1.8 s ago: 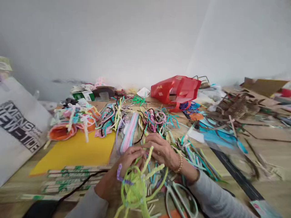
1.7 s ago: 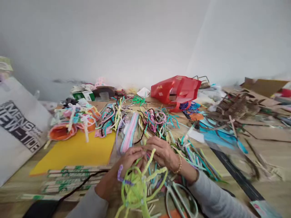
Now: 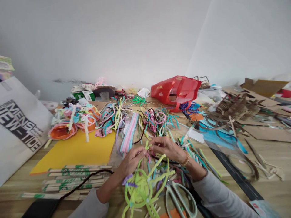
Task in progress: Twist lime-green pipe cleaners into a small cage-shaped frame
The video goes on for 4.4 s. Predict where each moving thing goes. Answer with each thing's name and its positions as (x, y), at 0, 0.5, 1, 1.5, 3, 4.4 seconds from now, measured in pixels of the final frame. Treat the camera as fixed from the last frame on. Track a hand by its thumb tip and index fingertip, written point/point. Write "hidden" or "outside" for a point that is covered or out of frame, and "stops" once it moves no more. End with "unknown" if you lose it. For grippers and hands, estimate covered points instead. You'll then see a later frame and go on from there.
left hand: (148, 150)/(148, 159) (149, 156)/(149, 164) (151, 156)/(149, 164) (148, 151)/(148, 160) (147, 150)/(147, 155) (149, 154)/(148, 161)
right hand: (150, 148)/(151, 152) (149, 151)/(150, 156) (148, 150)/(152, 155) (151, 150)/(149, 150) (149, 151)/(143, 148) (149, 151)/(151, 153)

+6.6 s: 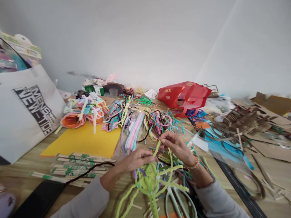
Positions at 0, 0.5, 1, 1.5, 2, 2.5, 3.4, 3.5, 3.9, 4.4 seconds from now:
lime-green pipe cleaner frame: (148, 178) (148, 179) (149, 183) (150, 166) (150, 154) (152, 159) (148, 171) (148, 171) (148, 173) (148, 175)
right hand: (161, 140)/(161, 142) (161, 141)/(160, 144) (153, 163)/(151, 165) (161, 146)/(158, 137) (164, 137)/(167, 135) (156, 150)/(161, 154) (157, 158)/(155, 160) (158, 156)/(155, 157) (153, 156)/(154, 157) (152, 161)/(152, 159)

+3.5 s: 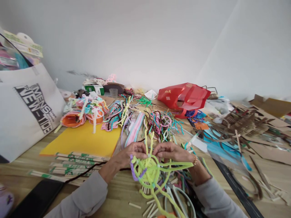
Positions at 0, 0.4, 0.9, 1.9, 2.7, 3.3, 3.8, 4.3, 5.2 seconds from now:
lime-green pipe cleaner frame: (147, 171) (148, 173) (147, 175) (151, 158) (147, 165) (147, 164) (147, 163) (147, 165) (143, 175)
left hand: (147, 159)/(147, 155) (148, 159)/(148, 156) (149, 163)/(148, 160) (148, 152)/(152, 149) (152, 153)/(151, 150) (152, 153)/(150, 153) (152, 153)/(148, 152) (146, 152)/(149, 150) (153, 163)/(154, 161)
right hand: (158, 156)/(154, 157) (152, 156)/(153, 157) (152, 161)/(152, 159) (155, 145)/(158, 150) (153, 152)/(153, 154) (154, 150)/(155, 153) (154, 149)/(154, 152) (151, 149)/(149, 151) (156, 159)/(154, 163)

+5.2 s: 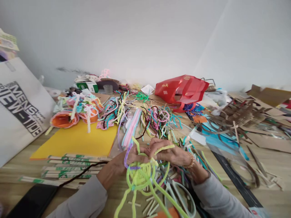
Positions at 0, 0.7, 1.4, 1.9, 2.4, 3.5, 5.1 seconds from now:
lime-green pipe cleaner frame: (141, 174) (142, 164) (143, 165) (142, 169) (141, 170) (145, 169) (146, 170)
left hand: (151, 161)/(152, 159) (148, 148)/(147, 149) (149, 151)/(148, 151) (150, 158)/(150, 156) (150, 154)/(148, 156) (149, 150)/(149, 154) (150, 153)/(149, 157)
right hand: (153, 158)/(152, 161) (148, 153)/(151, 151) (149, 148)/(150, 151) (149, 152)/(150, 155) (150, 148)/(152, 153) stops

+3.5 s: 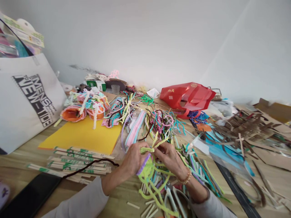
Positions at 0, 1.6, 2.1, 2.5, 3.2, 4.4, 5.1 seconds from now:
lime-green pipe cleaner frame: (147, 170) (148, 171) (148, 172) (140, 176) (146, 172) (139, 177) (145, 175)
right hand: (154, 149)/(155, 155) (153, 150)/(155, 157) (155, 150)/(154, 157) (156, 156)/(152, 159) (157, 146)/(159, 150) (154, 155)/(153, 158) (153, 150)/(155, 156)

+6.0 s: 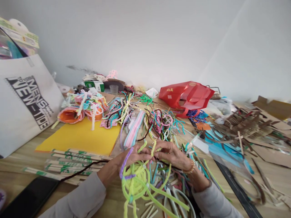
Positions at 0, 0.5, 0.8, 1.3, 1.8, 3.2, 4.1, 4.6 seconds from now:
lime-green pipe cleaner frame: (136, 180) (140, 175) (143, 175) (143, 175) (137, 178) (143, 181) (138, 181) (137, 181)
left hand: (154, 159)/(153, 164) (151, 151)/(152, 158) (152, 151)/(151, 158) (151, 150)/(150, 156) (153, 155)/(153, 162) (152, 155)/(152, 160) (154, 156)/(154, 163) (155, 159)/(152, 164)
right hand: (154, 155)/(153, 158) (155, 146)/(154, 144) (152, 150)/(155, 157) (151, 148)/(153, 155) (154, 154)/(153, 155) (154, 152)/(156, 159) (156, 153)/(154, 155) (157, 151)/(158, 155)

